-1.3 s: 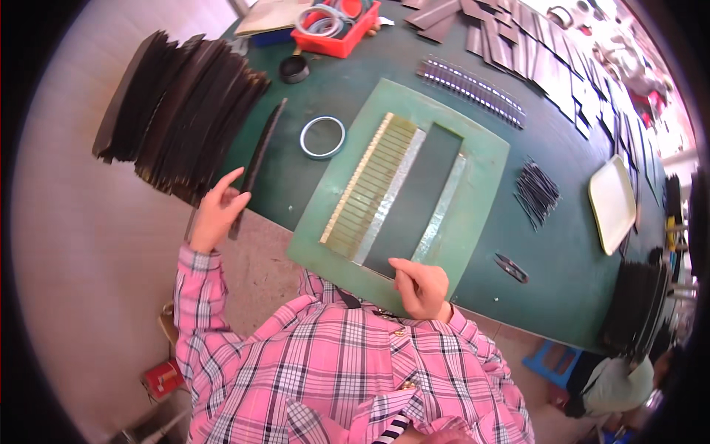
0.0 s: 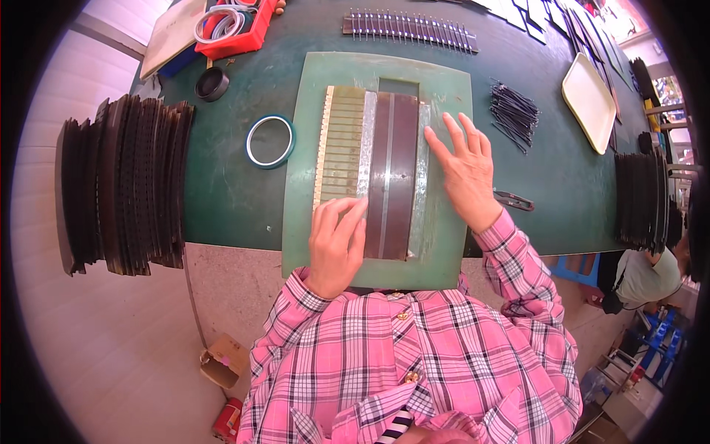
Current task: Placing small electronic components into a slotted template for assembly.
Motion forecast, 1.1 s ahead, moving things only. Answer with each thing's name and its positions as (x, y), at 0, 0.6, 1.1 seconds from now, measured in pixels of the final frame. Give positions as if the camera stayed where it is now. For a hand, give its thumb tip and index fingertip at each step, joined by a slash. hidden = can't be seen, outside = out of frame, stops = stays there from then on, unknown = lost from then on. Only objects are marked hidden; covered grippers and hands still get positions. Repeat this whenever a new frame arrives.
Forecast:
left hand: (358, 221)/(365, 199) (343, 234)/(349, 218) (343, 230)/(347, 217)
right hand: (454, 158)/(432, 129) (508, 136)/(509, 112) (510, 129)/(509, 119)

